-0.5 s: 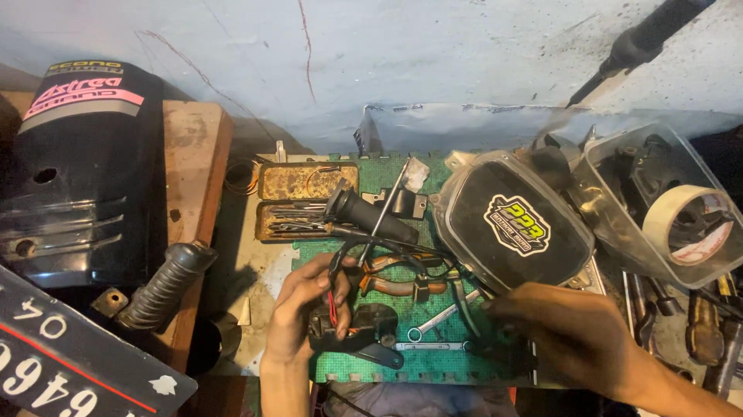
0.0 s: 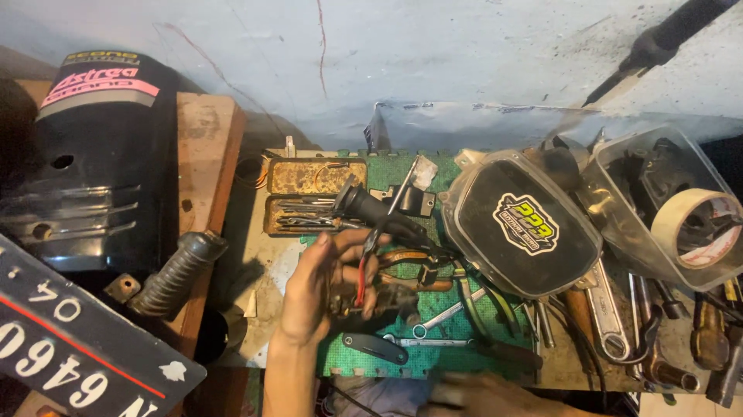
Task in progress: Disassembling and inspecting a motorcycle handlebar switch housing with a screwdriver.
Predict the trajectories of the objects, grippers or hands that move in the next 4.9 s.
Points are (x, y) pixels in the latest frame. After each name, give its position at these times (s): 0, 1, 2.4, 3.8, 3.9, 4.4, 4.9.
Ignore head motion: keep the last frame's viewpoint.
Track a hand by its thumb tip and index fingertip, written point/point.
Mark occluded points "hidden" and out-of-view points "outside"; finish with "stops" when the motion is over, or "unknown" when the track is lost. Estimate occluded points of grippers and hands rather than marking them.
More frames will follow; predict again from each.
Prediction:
black handlebar switch housing with wires: (354, 299) (361, 284) (380, 302) (389, 291) (375, 290) (382, 302) (357, 290)
left hand: (326, 237)/(383, 241) (367, 257)/(378, 246) (334, 279)/(361, 244) (344, 220)/(396, 209) (340, 218)/(392, 206) (345, 230)/(396, 210) (316, 233)/(374, 194)
right hand: outside/(427, 414) (443, 293)/(428, 264) (445, 347)/(437, 334) (494, 281)/(515, 257) (483, 299)/(505, 279) (409, 345)/(393, 317) (426, 326)/(449, 304)

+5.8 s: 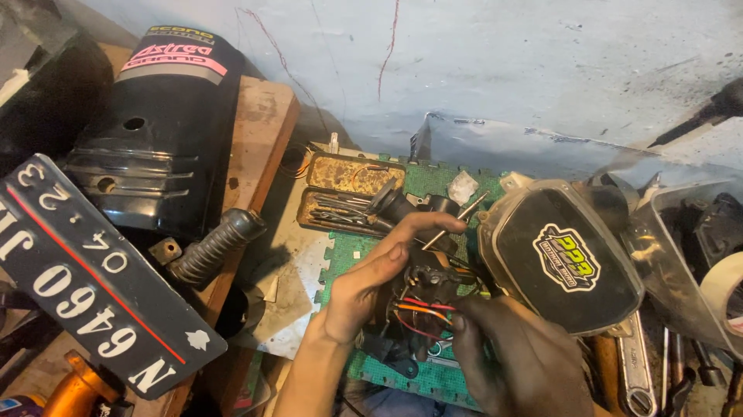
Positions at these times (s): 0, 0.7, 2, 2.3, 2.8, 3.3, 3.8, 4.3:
black handlebar switch housing with wires: (413, 310) (400, 295) (406, 309) (407, 309) (411, 314) (400, 304) (351, 286) (379, 280)
left hand: (398, 248)/(452, 223) (372, 216)/(432, 209) (362, 255)/(412, 227) (364, 267)/(406, 225) (375, 278)/(408, 228) (366, 253)/(417, 243) (307, 252)/(367, 228) (341, 251)/(393, 214)
right hand: (460, 320)/(462, 306) (424, 345)/(439, 289) (417, 367)/(429, 319) (425, 365)/(432, 320) (445, 341)/(449, 328) (455, 324)/(455, 298) (469, 288)/(469, 240) (503, 256)/(506, 231)

